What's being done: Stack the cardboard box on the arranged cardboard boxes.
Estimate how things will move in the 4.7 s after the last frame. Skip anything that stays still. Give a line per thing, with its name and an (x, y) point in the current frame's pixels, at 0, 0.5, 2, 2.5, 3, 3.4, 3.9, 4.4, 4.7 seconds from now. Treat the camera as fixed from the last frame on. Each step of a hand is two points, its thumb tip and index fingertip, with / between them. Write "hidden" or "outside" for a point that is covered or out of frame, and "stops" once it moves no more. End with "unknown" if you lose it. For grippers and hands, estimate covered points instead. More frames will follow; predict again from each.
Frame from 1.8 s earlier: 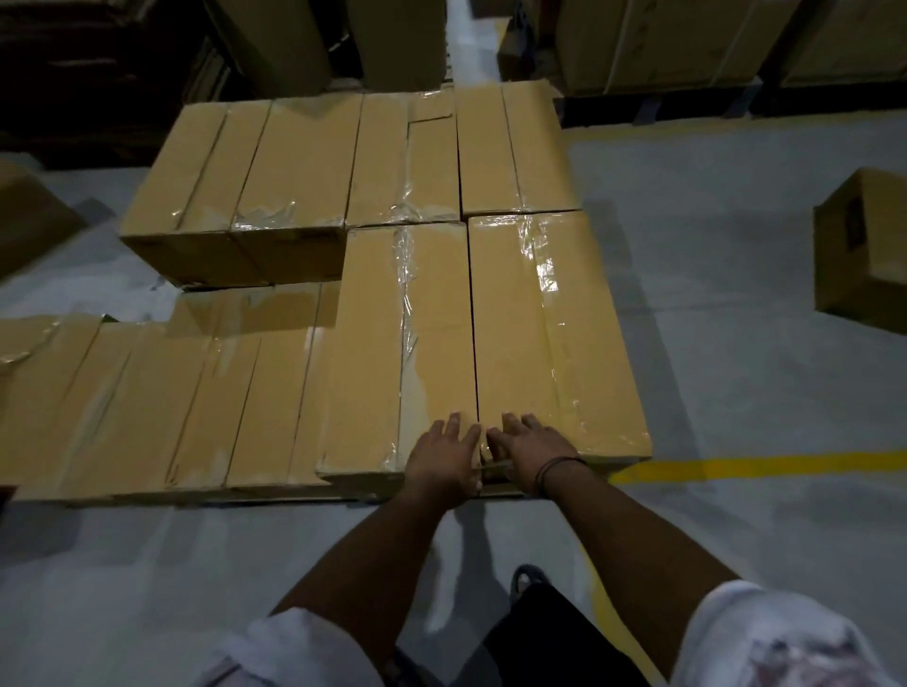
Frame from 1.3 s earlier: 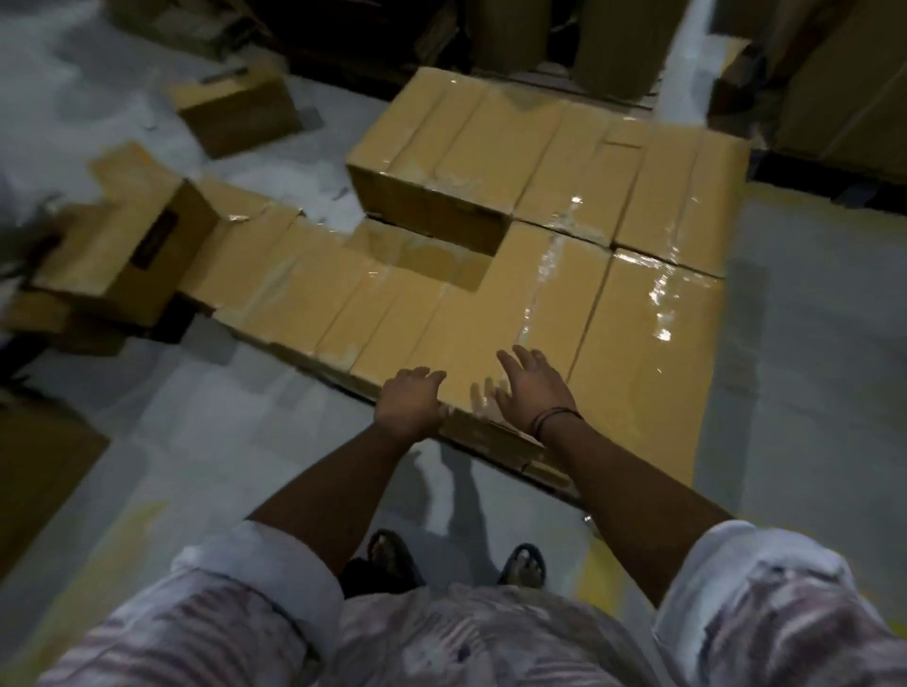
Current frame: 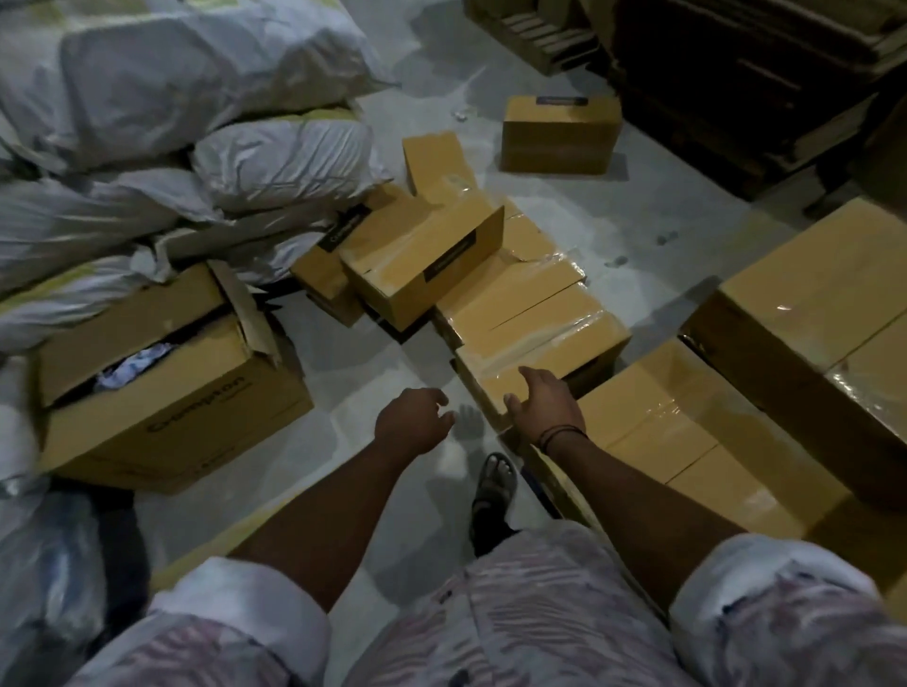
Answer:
cardboard box with torn surface along its seam: (546, 351) (546, 351) (550, 344) (548, 305) (604, 304) (602, 358) (724, 475) (770, 513) (774, 517)
left hand: (458, 412)/(444, 401) (463, 292)/(458, 295) (525, 341)/(531, 321) (554, 271)/(538, 263) (596, 297)/(567, 263) (582, 358)/(557, 313) (709, 469)/(710, 412) (758, 505)/(770, 470) (762, 502)/(772, 473)
right hand: (508, 396)/(523, 369) (526, 291)/(544, 278) (539, 347)/(570, 365) (579, 295)/(619, 312) (630, 310)/(682, 315) (626, 374)/(671, 385) (767, 501)/(822, 524) (805, 538)/(840, 543) (805, 543)/(849, 546)

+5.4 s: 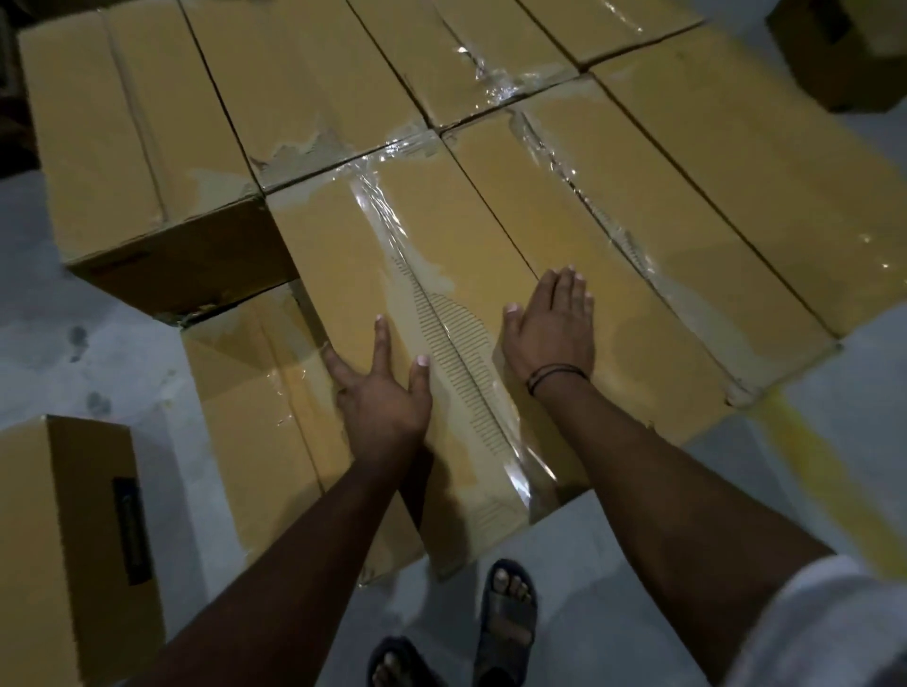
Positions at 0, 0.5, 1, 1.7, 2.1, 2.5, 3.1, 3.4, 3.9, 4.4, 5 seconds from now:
left hand: (429, 353)/(383, 317) (428, 359)/(382, 317) (426, 359)/(380, 322) (441, 369)/(396, 322) (441, 375)/(403, 323) (345, 450)/(299, 358) outside unknown
right hand: (516, 304)/(556, 271) (743, 435)/(770, 455) (641, 437)/(604, 419) (553, 348)/(593, 308) (551, 346)/(587, 311) (411, 349)/(437, 274) unknown

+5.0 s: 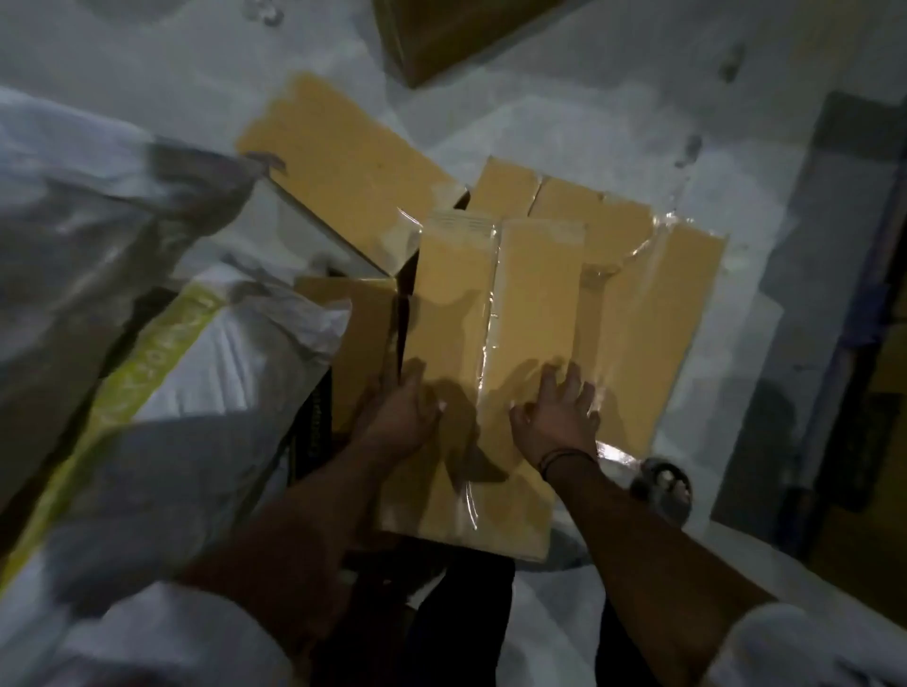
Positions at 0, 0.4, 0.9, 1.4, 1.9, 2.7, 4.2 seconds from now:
taped cardboard box with black label: (485, 375) (497, 379) (727, 453) outside outside outside outside
left hand: (444, 403)/(420, 356) (481, 370)/(441, 316) outside/(839, 376) unknown
right hand: (514, 403)/(551, 367) (511, 381)/(551, 343) outside unknown

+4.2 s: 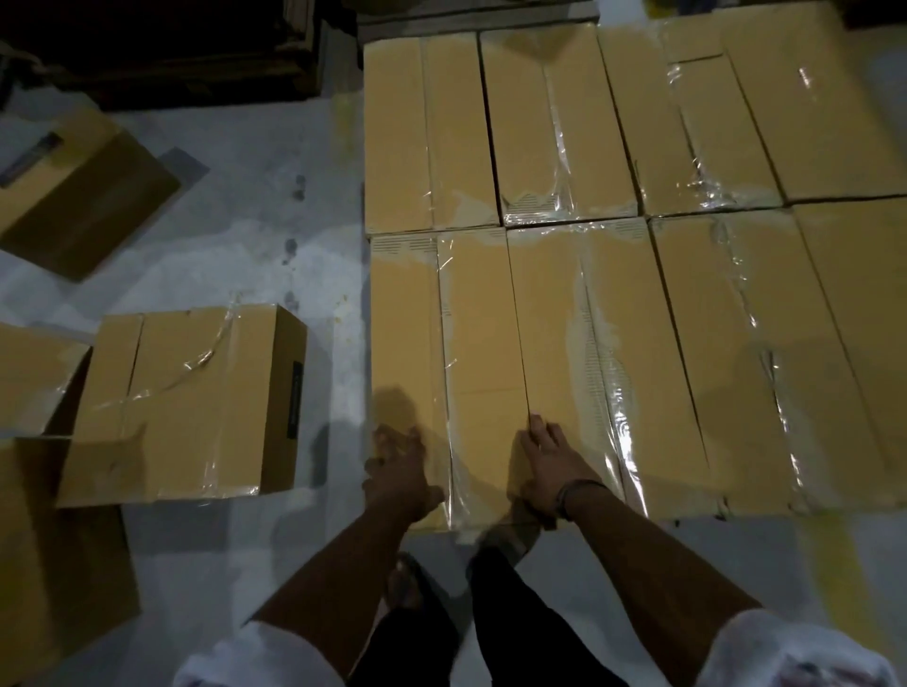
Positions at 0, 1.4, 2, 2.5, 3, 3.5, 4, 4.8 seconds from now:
taped cardboard box with black label: (446, 380) (452, 453) (447, 420) (443, 393) (443, 368) (440, 335) (438, 321) (435, 341)
left hand: (445, 490)/(413, 424) (428, 488)/(399, 453) (428, 474)/(396, 438) (413, 368)/(384, 333) (412, 302)/(378, 268) (406, 244)/(369, 217) (387, 238)/(368, 220) (386, 244)/(363, 225)
right hand: (517, 487)/(523, 428) (500, 495)/(527, 459) (483, 458)/(516, 406) (471, 376)/(504, 328) (463, 316)/(495, 269) (458, 247)/(493, 208) (454, 239)/(488, 200) (410, 248)/(427, 210)

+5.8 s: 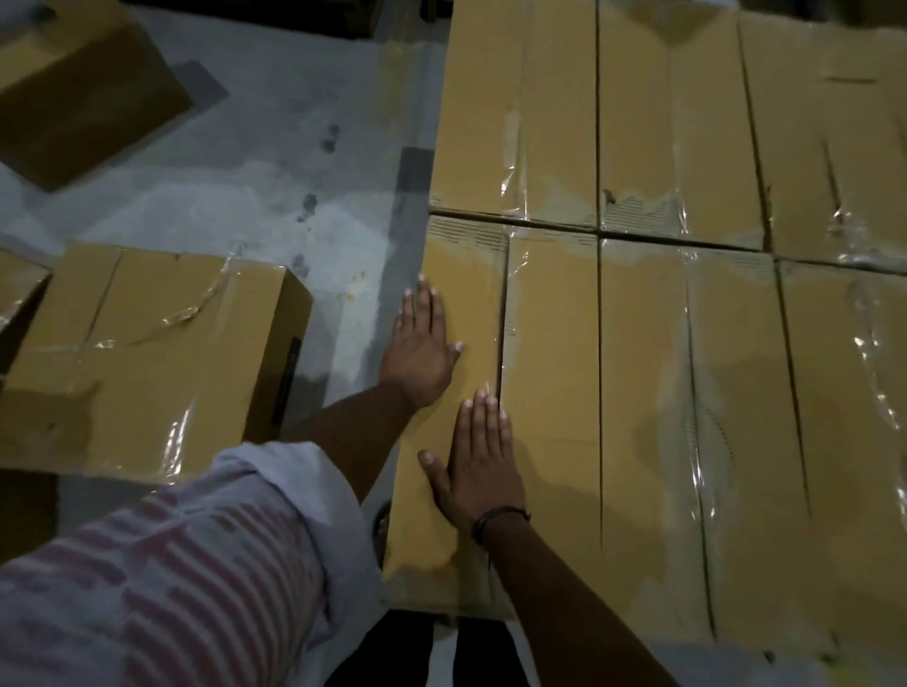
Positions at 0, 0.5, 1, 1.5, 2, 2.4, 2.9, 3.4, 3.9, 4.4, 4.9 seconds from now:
left hand: (462, 341)/(432, 293) (438, 488)/(416, 399) outside/(481, 511) outside/(182, 665) outside outside outside outside (85, 383)/(90, 359) (153, 351)/(156, 329) (164, 450)/(176, 470)
right hand: (430, 447)/(472, 403) (478, 478)/(538, 406) (525, 674)/(597, 507) outside/(554, 580) outside outside outside outside/(25, 310) (130, 379)/(183, 357) (173, 386)/(209, 367) (183, 383)/(190, 391)

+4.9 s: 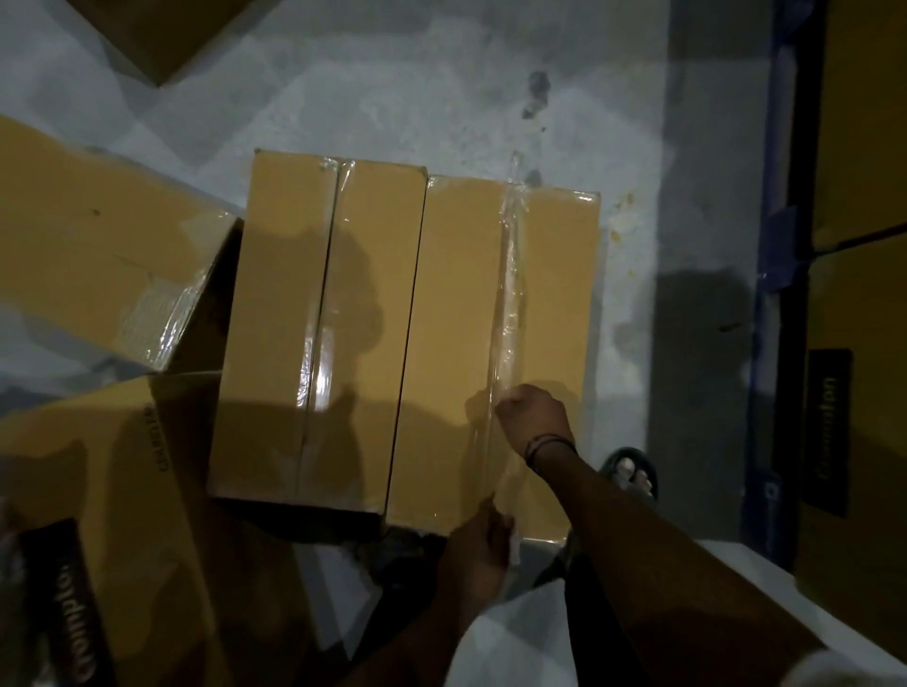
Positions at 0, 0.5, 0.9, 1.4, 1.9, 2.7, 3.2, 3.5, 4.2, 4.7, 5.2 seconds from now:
cardboard box with loose tape: (496, 354) (496, 354) (496, 354) (538, 369) outside hidden hidden hidden hidden hidden outside
left hand: (512, 509)/(509, 527) (432, 439)/(407, 407) (462, 362)/(422, 317) (536, 369)/(459, 300) outside unknown
right hand: (501, 399)/(501, 406) (510, 421)/(529, 433) (529, 357)/(566, 317) (536, 380)/(592, 325) outside unknown

